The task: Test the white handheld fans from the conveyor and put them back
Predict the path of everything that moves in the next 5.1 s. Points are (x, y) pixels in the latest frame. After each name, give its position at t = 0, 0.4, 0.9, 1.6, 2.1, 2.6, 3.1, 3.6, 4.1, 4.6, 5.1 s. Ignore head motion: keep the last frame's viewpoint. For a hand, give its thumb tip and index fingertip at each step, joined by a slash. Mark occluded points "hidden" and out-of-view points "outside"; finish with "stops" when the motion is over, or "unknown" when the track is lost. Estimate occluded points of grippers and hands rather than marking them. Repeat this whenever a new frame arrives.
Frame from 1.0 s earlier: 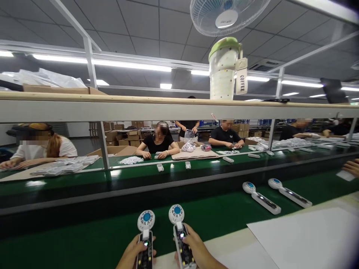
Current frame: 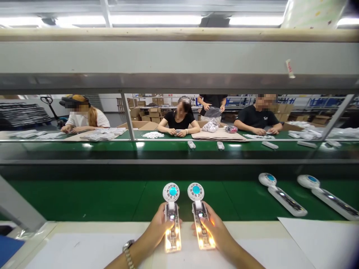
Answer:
white handheld fan: (172, 218) (173, 219) (173, 219) (174, 219) (174, 220) (175, 225) (160, 205) (146, 194) (129, 200) stops
white handheld fan: (201, 217) (201, 218) (201, 218) (200, 218) (200, 218) (210, 226) (243, 204) (221, 198) stops
white handheld fan: (282, 195) (282, 195) (282, 195) (282, 195) (282, 195) (282, 195) (282, 195) (282, 195) (282, 195) (282, 195) (172, 192)
white handheld fan: (327, 197) (327, 197) (327, 197) (327, 197) (327, 197) (327, 197) (327, 197) (245, 194) (235, 195) (230, 194) (214, 206)
left hand: (177, 221)/(175, 208) (177, 221)/(176, 207) (178, 225)/(175, 208) (177, 226)/(176, 208) (178, 226)/(177, 208) (171, 206)/(177, 212) (162, 193)/(158, 190) (165, 206)/(166, 192) (163, 206)/(167, 197) (169, 206)/(168, 199) (175, 199)/(164, 193)
right hand: (201, 215)/(199, 202) (200, 215)/(200, 202) (200, 216)/(200, 202) (199, 218)/(200, 201) (199, 219)/(200, 201) (209, 203)/(197, 210) (238, 186)/(229, 186) (254, 191)/(251, 185) (232, 194)/(235, 197) (225, 192)/(228, 192) (210, 201)/(212, 196)

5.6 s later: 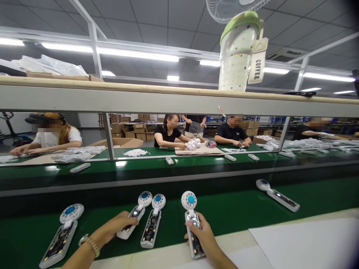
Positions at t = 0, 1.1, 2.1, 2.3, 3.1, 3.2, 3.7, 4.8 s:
white handheld fan: (135, 215) (162, 229) (162, 231) stops
white handheld fan: (193, 225) (182, 226) (179, 228) stops
left hand: (139, 220)/(135, 221) (170, 239)/(169, 228) (170, 239)/(168, 228) (170, 240)/(168, 227) (170, 239)/(169, 226) (170, 239)/(169, 226) (171, 240)/(170, 227) (173, 245)/(169, 227)
right hand: (189, 219)/(190, 215) (185, 230)/(185, 221) (184, 235)/(182, 223) (185, 234)/(182, 223) (185, 235)/(181, 222) (185, 235)/(181, 222) (185, 236)/(182, 222) (183, 242)/(181, 222)

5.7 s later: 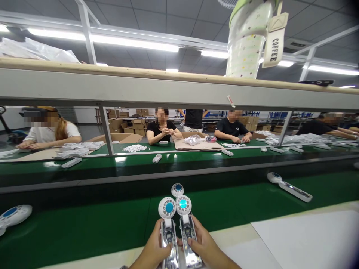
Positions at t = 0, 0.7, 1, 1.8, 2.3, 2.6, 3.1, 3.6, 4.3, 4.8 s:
white handheld fan: (169, 234) (143, 229) (125, 210) (55, 225) stops
white handheld fan: (188, 231) (211, 226) (207, 200) (178, 205) stops
white handheld fan: (178, 193) (178, 193) (178, 193) (141, 207) (187, 230) (170, 241) (169, 240) (168, 239) (170, 241) (167, 242)
left hand: (177, 242)/(170, 221) (141, 203)/(151, 213) (129, 202)/(114, 202) (146, 219)/(148, 204) (181, 261)/(186, 229) (166, 231)/(168, 212) (164, 225)/(168, 216) (165, 225)/(168, 217) (164, 223)/(168, 216) (164, 222)/(168, 216)
right hand: (188, 237)/(184, 215) (210, 201)/(203, 214) (203, 202)/(208, 191) (187, 230)/(183, 216) (185, 224)/(182, 216) (173, 244)/(166, 230) (175, 254)/(162, 237) (173, 254)/(160, 236) (173, 251)/(162, 234) (174, 257)/(161, 232)

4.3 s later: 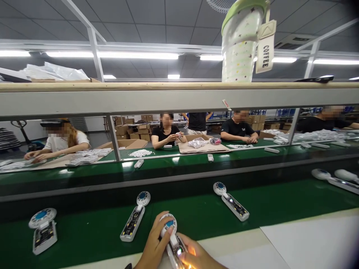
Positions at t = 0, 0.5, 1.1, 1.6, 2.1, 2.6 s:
white handheld fan: (176, 245) (170, 248) (167, 246) (166, 243) (168, 241) (201, 214)
left hand: (171, 227)/(174, 220) (170, 226)/(174, 220) (171, 227)/(175, 221) (171, 227)/(175, 221) (170, 227)/(174, 221) (166, 221)/(164, 210)
right hand: (179, 256)/(169, 238) (181, 261)/(168, 236) (181, 263)/(168, 236) (181, 263)/(167, 235) (182, 261)/(169, 235) (204, 216)/(204, 202)

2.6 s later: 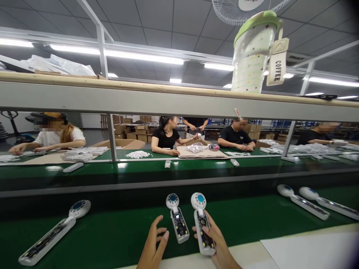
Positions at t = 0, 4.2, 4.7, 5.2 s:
white handheld fan: (203, 224) (113, 219) stops
white handheld fan: (178, 218) (178, 239) (178, 238) (170, 220)
left hand: (164, 229)/(161, 217) (170, 235)/(174, 223) (170, 236)/(174, 222) (174, 244)/(180, 230)

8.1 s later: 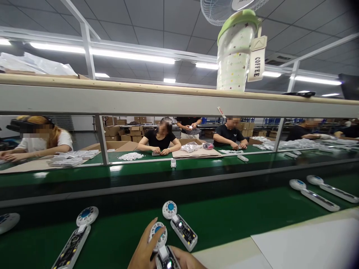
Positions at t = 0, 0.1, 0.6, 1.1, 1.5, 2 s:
white handheld fan: (164, 253) (164, 253) (165, 253) (165, 252) (177, 240) (191, 212)
white handheld fan: (181, 226) (181, 226) (181, 226) (181, 226) (142, 231) (127, 232)
left hand: (154, 247)/(165, 227) (154, 248)/(165, 227) (156, 248)/(164, 228) (152, 247)/(164, 229) (157, 244)/(153, 223) (144, 237)/(146, 236)
right hand: outside/(158, 251) outside/(158, 251) outside/(158, 249) outside/(157, 247) (181, 247)/(175, 227) (191, 222)/(200, 209)

